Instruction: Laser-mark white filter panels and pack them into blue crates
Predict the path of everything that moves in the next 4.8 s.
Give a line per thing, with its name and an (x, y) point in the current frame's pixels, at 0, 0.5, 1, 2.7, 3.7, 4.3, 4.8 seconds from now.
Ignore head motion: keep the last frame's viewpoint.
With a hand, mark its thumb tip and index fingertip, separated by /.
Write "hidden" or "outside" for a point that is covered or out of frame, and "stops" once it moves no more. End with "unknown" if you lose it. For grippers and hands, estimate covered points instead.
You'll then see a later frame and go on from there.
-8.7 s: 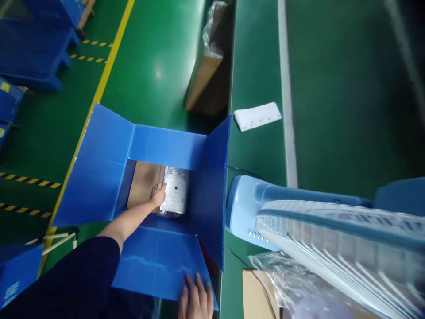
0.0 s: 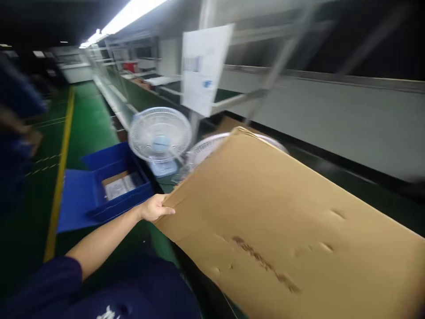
cardboard sheet with printed text: (279, 239) (142, 182) (102, 179) (124, 182) (127, 193) (133, 201) (129, 199)
left hand: (176, 214)/(180, 205) (56, 198)/(41, 196) (67, 207)/(74, 205) (109, 198)/(108, 202) (116, 200)/(114, 197) (131, 208)/(134, 200) (133, 191)/(131, 191)

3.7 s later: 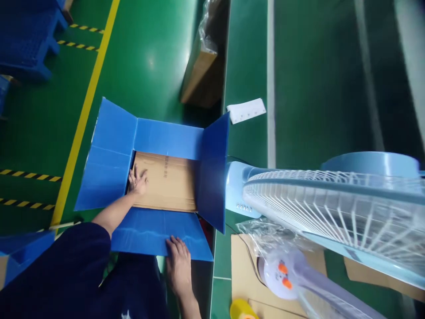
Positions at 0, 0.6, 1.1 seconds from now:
left hand: (147, 180)/(146, 171) (158, 189)/(165, 179) (171, 174)/(168, 168)

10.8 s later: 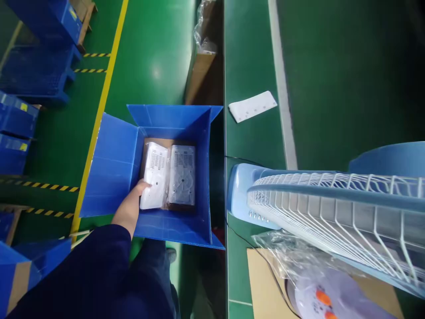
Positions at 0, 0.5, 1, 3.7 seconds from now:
plain cardboard sheet: outside outside outside (84, 259)
bagged white filter panel: (154, 175) (156, 185) (157, 197) (157, 197)

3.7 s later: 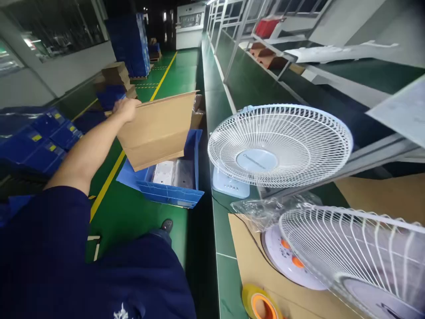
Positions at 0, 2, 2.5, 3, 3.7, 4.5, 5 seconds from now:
plain cardboard sheet: (158, 131) (173, 185) (173, 182) (168, 165) stops
bagged white filter panel: outside outside outside outside outside outside (179, 313)
left hand: (136, 112)/(138, 107) (177, 199)/(181, 192) (179, 195)/(182, 189) (180, 165)/(180, 161) (169, 262)/(170, 261) outside (149, 276)/(160, 244)

